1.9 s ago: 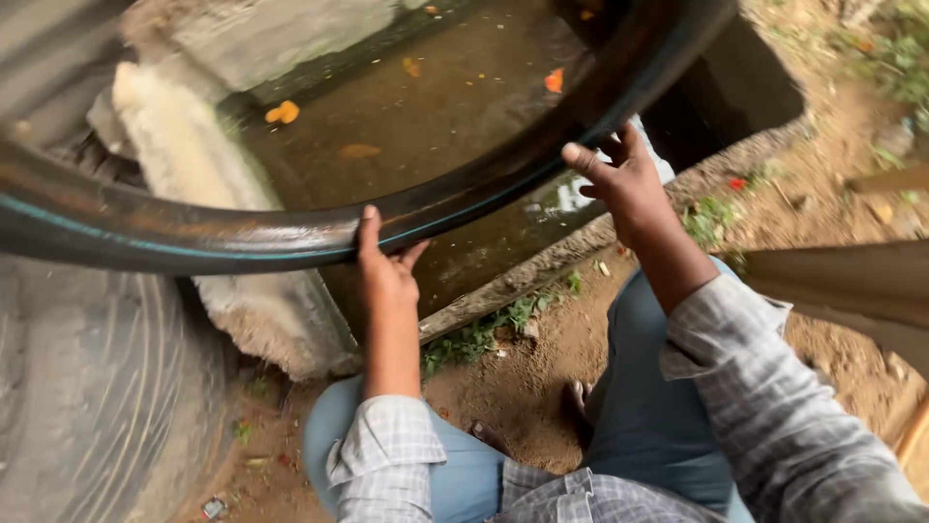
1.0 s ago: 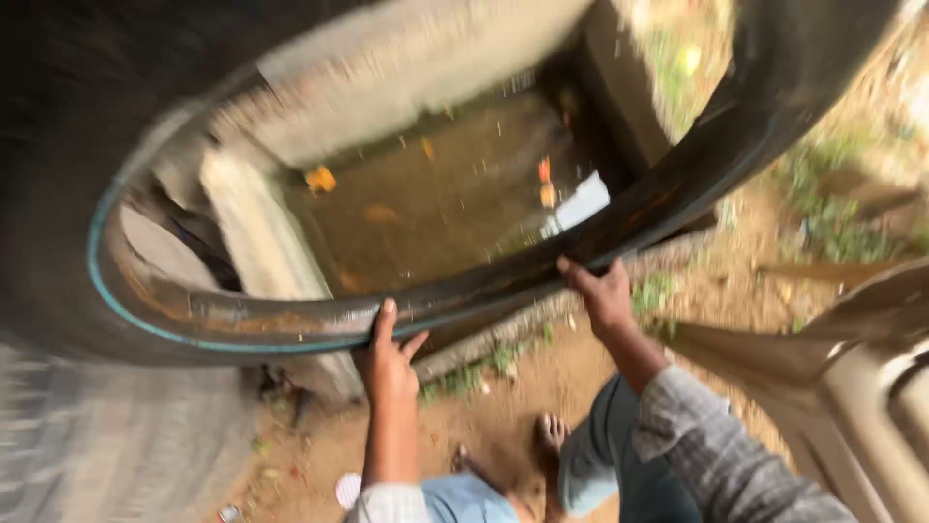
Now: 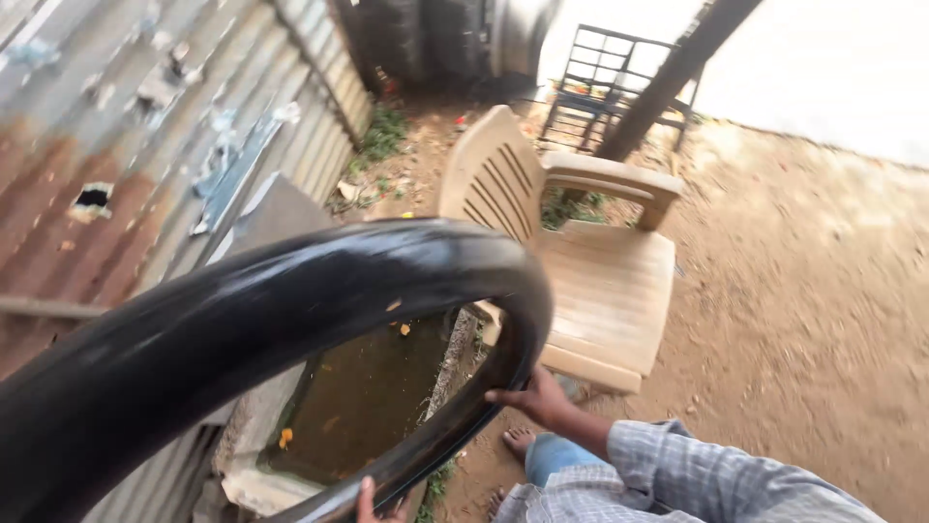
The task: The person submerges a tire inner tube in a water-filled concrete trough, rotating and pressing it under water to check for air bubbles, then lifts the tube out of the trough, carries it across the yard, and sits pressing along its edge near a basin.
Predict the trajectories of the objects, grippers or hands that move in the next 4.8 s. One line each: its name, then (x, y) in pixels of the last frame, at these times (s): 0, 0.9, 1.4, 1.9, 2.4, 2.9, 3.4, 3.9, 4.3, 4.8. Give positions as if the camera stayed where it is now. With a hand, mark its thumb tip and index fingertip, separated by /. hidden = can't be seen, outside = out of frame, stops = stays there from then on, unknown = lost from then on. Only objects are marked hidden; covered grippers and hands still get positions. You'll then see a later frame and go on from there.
black inflated inner tube with blue stripe: (421, 450) (756, 489) outside outside outside outside outside outside outside outside
left hand: (369, 504)/(374, 492) (680, 407)/(663, 400) outside outside outside outside outside outside outside outside
right hand: (492, 398)/(501, 376) outside outside outside outside outside outside outside outside outside

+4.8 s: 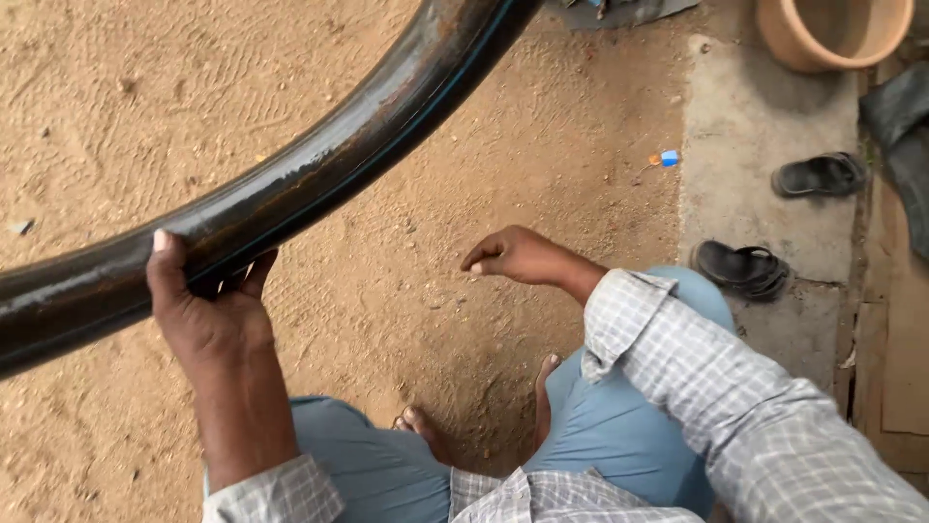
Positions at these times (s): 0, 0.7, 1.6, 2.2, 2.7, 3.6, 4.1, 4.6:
black inflated inner tube with blue stripe: (283, 192) outside hidden hidden hidden outside outside outside
right hand: (475, 263)/(470, 258) (592, 343)/(588, 329) outside outside outside outside (841, 21)/(832, 24) outside/(842, 3)

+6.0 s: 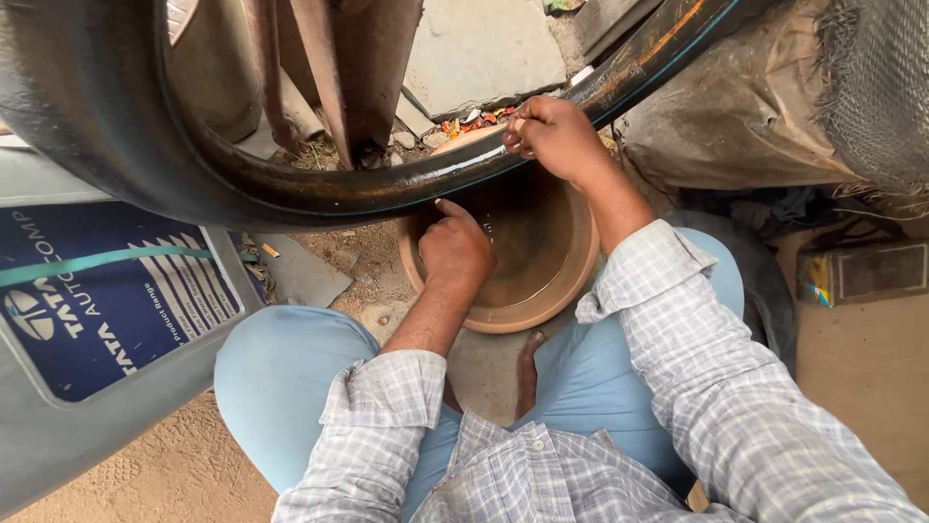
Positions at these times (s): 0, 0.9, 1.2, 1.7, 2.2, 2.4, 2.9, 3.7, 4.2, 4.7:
right hand: (516, 120)/(512, 129) (514, 142)/(521, 132) (511, 148)/(516, 137) (507, 145)/(513, 138) (504, 147)/(512, 141) (501, 148)/(513, 144) (497, 146)/(510, 142) (507, 147)/(512, 140) (511, 206)/(520, 198) (505, 227)/(503, 239)

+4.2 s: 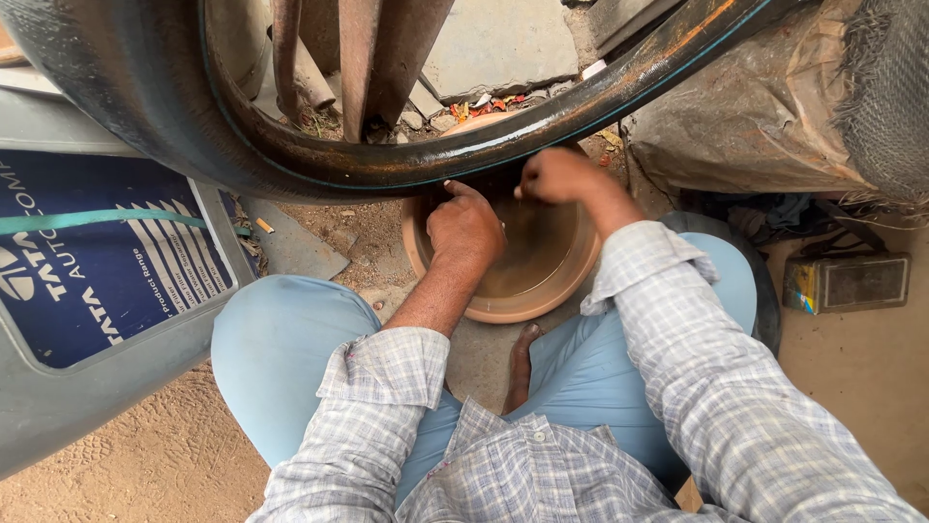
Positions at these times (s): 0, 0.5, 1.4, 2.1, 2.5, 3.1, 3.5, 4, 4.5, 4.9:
left hand: (501, 227)/(445, 181) (490, 224)/(445, 181) (489, 227)/(450, 175) (495, 228)/(449, 174) (489, 229)/(449, 176) (497, 230)/(449, 175) (493, 234)/(446, 175) (481, 228)/(448, 180) (484, 244)/(445, 180) (477, 233)/(448, 179)
right hand: (519, 195)/(527, 188) (509, 217)/(506, 229) (530, 128)/(534, 123) (522, 132)/(528, 125) (518, 135)/(528, 131) (516, 127)/(530, 124) (510, 226)/(508, 218) (505, 189)/(503, 198) (464, 138)/(466, 140) (469, 136)/(470, 139)

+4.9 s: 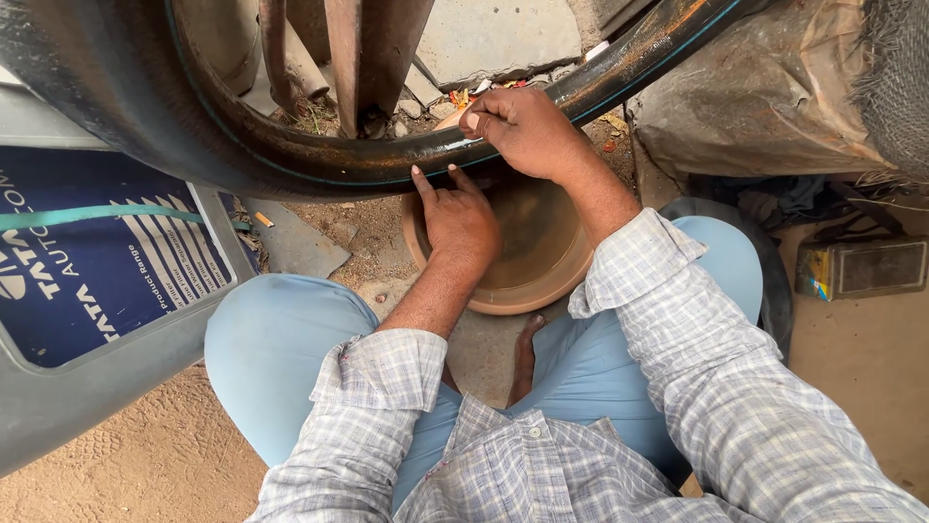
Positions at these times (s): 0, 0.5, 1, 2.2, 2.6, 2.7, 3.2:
black inflated inner tube with blue stripe: (436, 154) (435, 160) (452, 177) (435, 182) (469, 149) (475, 148) (442, 149)
left hand: (480, 223)/(450, 167) (494, 218)/(478, 176) (509, 267)/(494, 217) outside (477, 234)/(464, 208) (481, 204)/(473, 175) (465, 220)/(441, 188)
right hand: (470, 122)/(471, 125) (480, 128)/(482, 108) (499, 123)/(488, 58) unknown

